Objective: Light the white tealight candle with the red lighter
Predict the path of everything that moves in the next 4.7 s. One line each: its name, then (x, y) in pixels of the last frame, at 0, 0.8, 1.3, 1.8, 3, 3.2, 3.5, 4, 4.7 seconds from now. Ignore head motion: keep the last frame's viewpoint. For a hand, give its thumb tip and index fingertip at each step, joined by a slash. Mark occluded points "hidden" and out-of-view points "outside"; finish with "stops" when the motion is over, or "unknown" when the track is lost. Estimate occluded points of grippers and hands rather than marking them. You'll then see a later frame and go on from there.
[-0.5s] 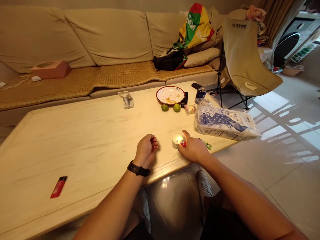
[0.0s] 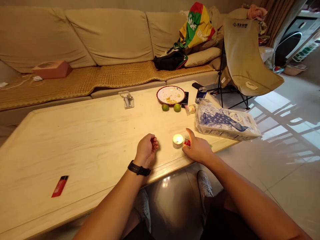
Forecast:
red lighter: (187, 143) (196, 141) (195, 140) (194, 137) (194, 137) (196, 140) (191, 158) (189, 145) (184, 143)
right hand: (185, 145)/(188, 129) (195, 144)/(197, 132) (193, 142)/(196, 138) (192, 140)/(193, 140) (195, 139)/(195, 139) (192, 142)/(195, 140) (185, 161)/(187, 158) (185, 145)/(189, 138) (181, 144)/(186, 129)

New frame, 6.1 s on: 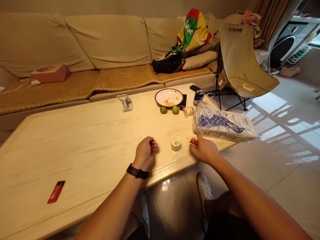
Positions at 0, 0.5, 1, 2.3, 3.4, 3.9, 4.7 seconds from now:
red lighter: (194, 142) (185, 145) (183, 145) (195, 141) (185, 146) (183, 145) (196, 140)
right hand: (192, 145)/(195, 133) (180, 146)/(186, 135) (179, 146)/(185, 133) (193, 144)/(198, 130) (181, 146)/(187, 133) (179, 147)/(185, 132) (193, 143)/(197, 129)

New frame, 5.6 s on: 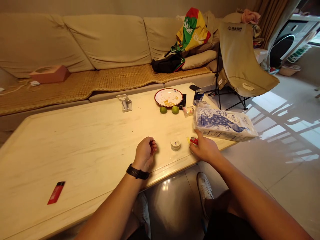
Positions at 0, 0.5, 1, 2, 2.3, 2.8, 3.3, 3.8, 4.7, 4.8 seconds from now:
red lighter: (194, 141) (184, 145) (183, 145) (196, 140) (195, 141) (184, 145) (182, 145) (194, 139) stops
right hand: (192, 143)/(196, 130) (179, 146)/(185, 133) (178, 146)/(185, 131) (193, 142)/(199, 129) (193, 143)/(198, 129) (179, 146)/(185, 133) (179, 147)/(184, 132) (191, 141)/(196, 128) stops

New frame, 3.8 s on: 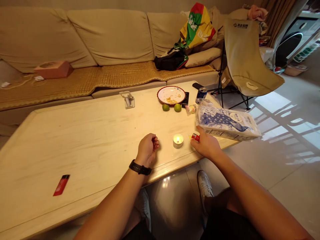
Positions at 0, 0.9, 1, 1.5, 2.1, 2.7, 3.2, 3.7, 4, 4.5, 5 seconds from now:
red lighter: (196, 137) (196, 138) (196, 138) (186, 142) (188, 141) (196, 137) (195, 139) (185, 142) (183, 142) (193, 139) (196, 138)
right hand: (193, 139)/(198, 127) (195, 141)/(200, 127) (194, 141)/(198, 128) (182, 143)/(187, 130) (184, 144)/(190, 128) (195, 141)/(198, 128) (192, 141)/(197, 129) (182, 144)/(186, 131) (181, 144)/(185, 131) (190, 141)/(194, 128) (194, 141)/(199, 126)

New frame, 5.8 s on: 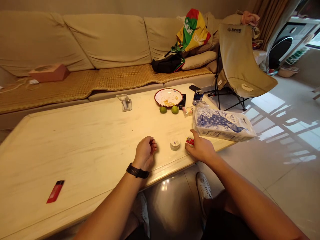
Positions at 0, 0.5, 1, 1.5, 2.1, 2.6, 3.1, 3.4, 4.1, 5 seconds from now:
red lighter: (190, 141) (182, 145) (185, 143) (192, 140) (191, 141) (185, 145) (181, 145) (186, 143) (190, 141) (186, 144)
right hand: (187, 144)/(192, 131) (178, 146)/(183, 132) (182, 146)/(187, 130) (189, 143)/(193, 130) (188, 144)/(192, 131) (180, 146)/(186, 133) (178, 146)/(182, 132) (184, 145)/(187, 131) (187, 144)/(191, 131) (180, 145)/(187, 132)

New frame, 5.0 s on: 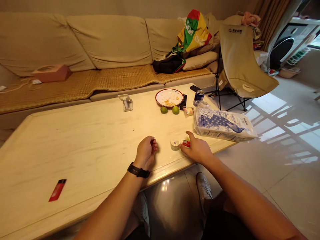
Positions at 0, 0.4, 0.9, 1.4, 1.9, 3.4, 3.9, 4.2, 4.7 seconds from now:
right hand: (181, 145)/(188, 132) (179, 146)/(183, 133) (180, 147)/(185, 131) (188, 143)/(192, 130) (188, 144)/(192, 131) (185, 144)/(189, 129) (189, 142)/(193, 129) (189, 142)/(193, 129) (185, 144)/(190, 130)

